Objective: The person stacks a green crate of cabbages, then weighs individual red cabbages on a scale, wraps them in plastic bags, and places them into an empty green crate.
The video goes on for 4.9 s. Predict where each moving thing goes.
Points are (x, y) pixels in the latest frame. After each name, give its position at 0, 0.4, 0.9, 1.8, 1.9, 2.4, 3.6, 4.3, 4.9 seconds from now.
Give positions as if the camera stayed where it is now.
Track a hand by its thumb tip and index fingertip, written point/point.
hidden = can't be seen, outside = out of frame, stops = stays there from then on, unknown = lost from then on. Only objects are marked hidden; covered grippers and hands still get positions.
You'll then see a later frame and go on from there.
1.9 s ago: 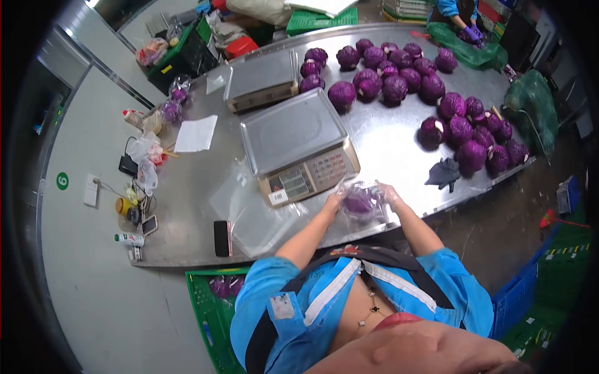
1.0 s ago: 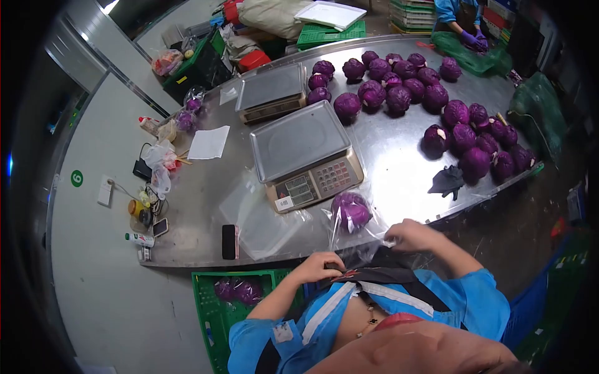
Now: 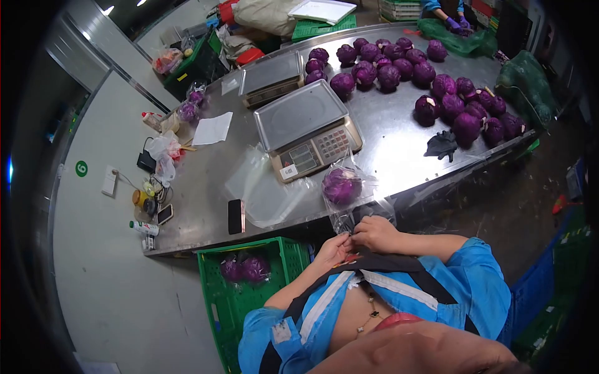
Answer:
red cabbage: (342, 186) (342, 186) (342, 186) (342, 186) (336, 186) (340, 188) hidden hidden (275, 262)
clear plastic bag: (350, 199) (343, 201) (331, 209) (328, 178) (333, 171) (336, 179) hidden hidden (275, 262)
red cabbage: (342, 85) (342, 85) (342, 85) (342, 85) (342, 85) (342, 85) (342, 85) (345, 70) (309, 102)
clear plastic bag: hidden hidden hidden hidden hidden hidden (281, 193) (263, 185) (263, 185)
black smartphone in pink case: (236, 216) (236, 216) (236, 216) (236, 216) (236, 216) (236, 216) (236, 216) (237, 209) (211, 221)
left hand: (345, 234)/(352, 238) (346, 232)/(355, 233) (318, 250)/(307, 237) (296, 187)/(290, 186) (317, 170)/(309, 163) (313, 171)/(317, 170) (277, 197)/(273, 197) (237, 201)/(224, 196) (229, 203)/(222, 198)
right hand: (359, 246)/(357, 240) (359, 244)/(355, 241) (468, 164)/(466, 163) (351, 167)/(356, 177) (354, 169)/(357, 180) (336, 165)/(332, 167) (343, 95)/(356, 87) (350, 63)/(343, 68) (310, 93)/(318, 84)

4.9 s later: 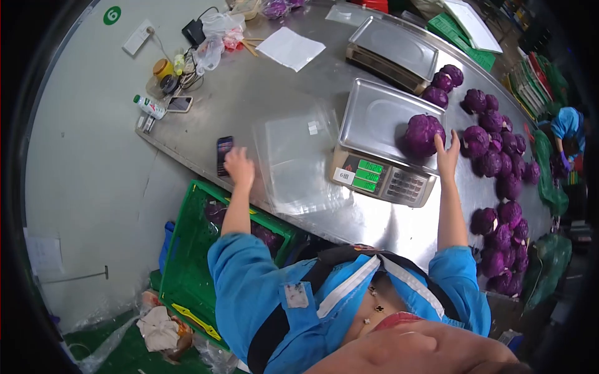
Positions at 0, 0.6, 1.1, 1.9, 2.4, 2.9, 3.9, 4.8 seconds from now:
red cabbage: (424, 135) (432, 138) (432, 138) (432, 138) (407, 205) (391, 234) stops
clear plastic bag: (304, 168) (329, 196) (429, 248) (428, 136) (419, 207) (406, 255) (382, 289) (386, 287)
black smartphone in pink case: (225, 155) (211, 149) stops
left hand: (259, 163)/(254, 151) (345, 221)/(341, 221) (396, 263)/(395, 252) (420, 127)/(420, 125) (410, 177)/(409, 177) (365, 271)/(370, 265) (347, 306)/(351, 302) (353, 308)/(357, 304)
right hand: (438, 138)/(450, 132) (354, 224)/(352, 217) (451, 229)/(451, 225) (458, 147)/(462, 148) (447, 201)/(446, 190) (415, 294)/(416, 288) (550, 208)/(570, 181) (540, 241)/(566, 216)

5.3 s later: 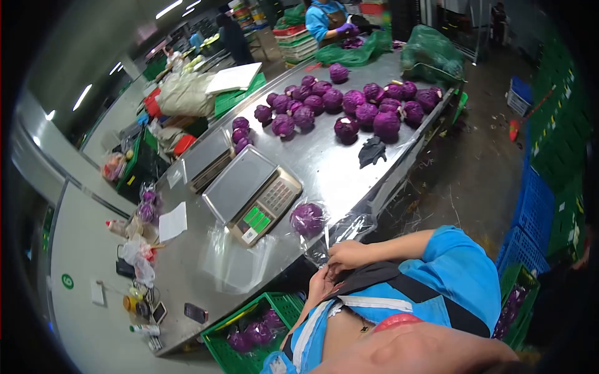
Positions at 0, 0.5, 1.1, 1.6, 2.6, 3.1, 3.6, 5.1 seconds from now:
red cabbage: (307, 219) (307, 219) (307, 219) (307, 219) (307, 219) (309, 222) (281, 259) (254, 359)
clear plastic bag: (328, 232) (326, 230) (329, 230) (329, 235) (310, 224) (314, 226) (286, 260) (254, 359)
left hand: (325, 266)/(333, 262) (331, 264)/(338, 265) (323, 259)/(327, 255) (333, 270)/(339, 269) (294, 242)/(292, 239) (289, 211)/(292, 214) (262, 265)/(260, 260) (248, 261)/(248, 264)
right hand: (338, 271)/(333, 265) (336, 270)/(334, 265) (369, 271)/(365, 268) (336, 273)/(333, 266) (329, 209)/(328, 213) (326, 199)/(327, 200) (274, 234)/(273, 245) (334, 125)/(340, 121)

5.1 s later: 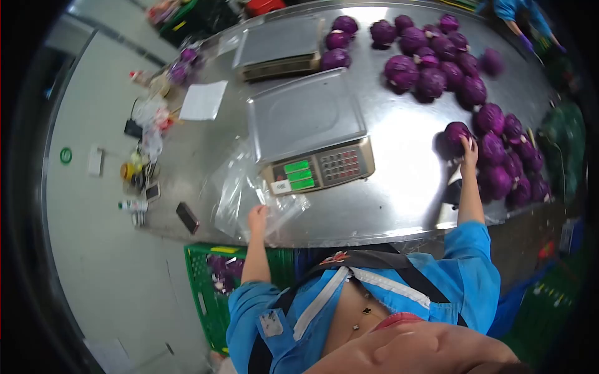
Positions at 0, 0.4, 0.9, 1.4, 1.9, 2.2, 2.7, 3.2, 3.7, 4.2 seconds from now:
dark red cabbage: (457, 137) (366, 80) (364, 44) (358, 52) stops
red cabbage: (335, 61) (335, 61) (335, 61) (337, 58) (313, 107) (315, 107) (315, 107) (315, 107) (344, 195) (348, 215)
clear plastic bag: (267, 206) (268, 206) (271, 205) (270, 202) (255, 202) (282, 222) (322, 239) (316, 144) (341, 175) (352, 245)
left hand: (265, 207)/(263, 207) (271, 210)/(268, 211) (272, 210)/(270, 211) (272, 209)/(269, 210) (248, 207)/(248, 207) (277, 223)/(272, 216) (308, 229)/(314, 221) (291, 126)/(290, 132) (308, 176)/(306, 173) (324, 280)/(324, 275)
right hand: (460, 138)/(467, 135) (381, 91)/(398, 86) (354, 61)/(371, 48) (337, 49)/(341, 49) (307, 120)/(310, 89) (293, 218)/(288, 195) (331, 205)/(321, 195) (335, 132)/(339, 121) (360, 143)/(356, 134) (374, 281)/(372, 277)

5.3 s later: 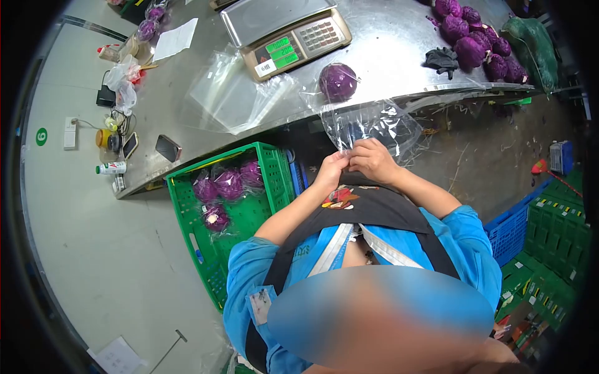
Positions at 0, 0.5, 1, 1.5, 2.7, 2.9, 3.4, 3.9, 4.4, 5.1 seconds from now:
red cabbage: (338, 82) (338, 82) (338, 82) (331, 85) hidden hidden hidden (239, 216) stops
clear plastic bag: (360, 117) (348, 118) (332, 74) (332, 81) hidden hidden hidden (239, 216) stops
red cabbage: (455, 29) (455, 29) (455, 29) (455, 29) (455, 29) (455, 27) (412, 34) (335, 75) stops
clear plastic bag: hidden hidden hidden hidden (255, 85) (255, 97) (252, 91) (282, 71) (282, 59) (286, 44)
left hand: (346, 153)/(353, 150) (310, 140)/(297, 121) (307, 69)/(296, 65) (310, 68)/(317, 72) (267, 84)/(261, 82) (255, 91)/(251, 93) (249, 90)/(244, 92) (317, 71)/(314, 62) (281, 60)/(278, 57) (249, 10)/(256, 5)
right hand: (356, 172)/(357, 167) (420, 146)/(412, 123) (361, 75)/(359, 86) (339, 79)/(330, 60) (380, 38)/(389, 31) (443, 16)/(456, 12) (418, 16)/(426, 8) (313, 69)/(309, 58) (304, 48)/(308, 46) (328, 15)/(323, 28)

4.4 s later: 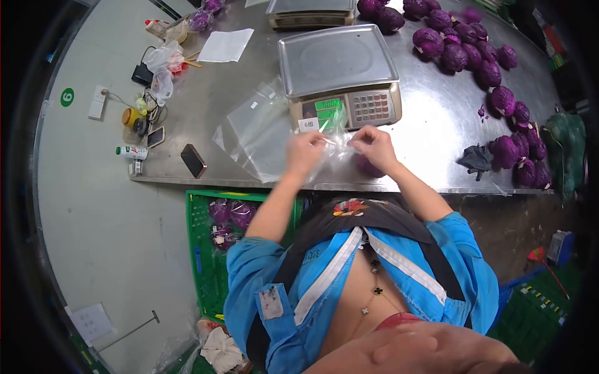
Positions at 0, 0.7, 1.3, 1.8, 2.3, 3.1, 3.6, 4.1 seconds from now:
red cabbage: (371, 163) (371, 163) (371, 163) (371, 166) (382, 155) (388, 170) stops
clear plastic bag: (329, 145) (339, 165) (382, 167) (374, 162) (384, 154) (383, 204) (385, 205) (388, 204)
left hand: (328, 145)/(326, 140) (312, 97)/(322, 93) (367, 154)/(358, 158) (361, 137)/(365, 144) (362, 125)/(366, 129) (358, 212)/(353, 200) (358, 227)/(363, 229) (367, 227)/(371, 228)
right hand: (353, 142)/(358, 141) (391, 150)/(380, 154) (392, 174)/(400, 176) (391, 147)/(386, 150) (400, 133)/(394, 134) (415, 230)/(408, 225) (361, 240)/(363, 235) (372, 240)/(376, 235)

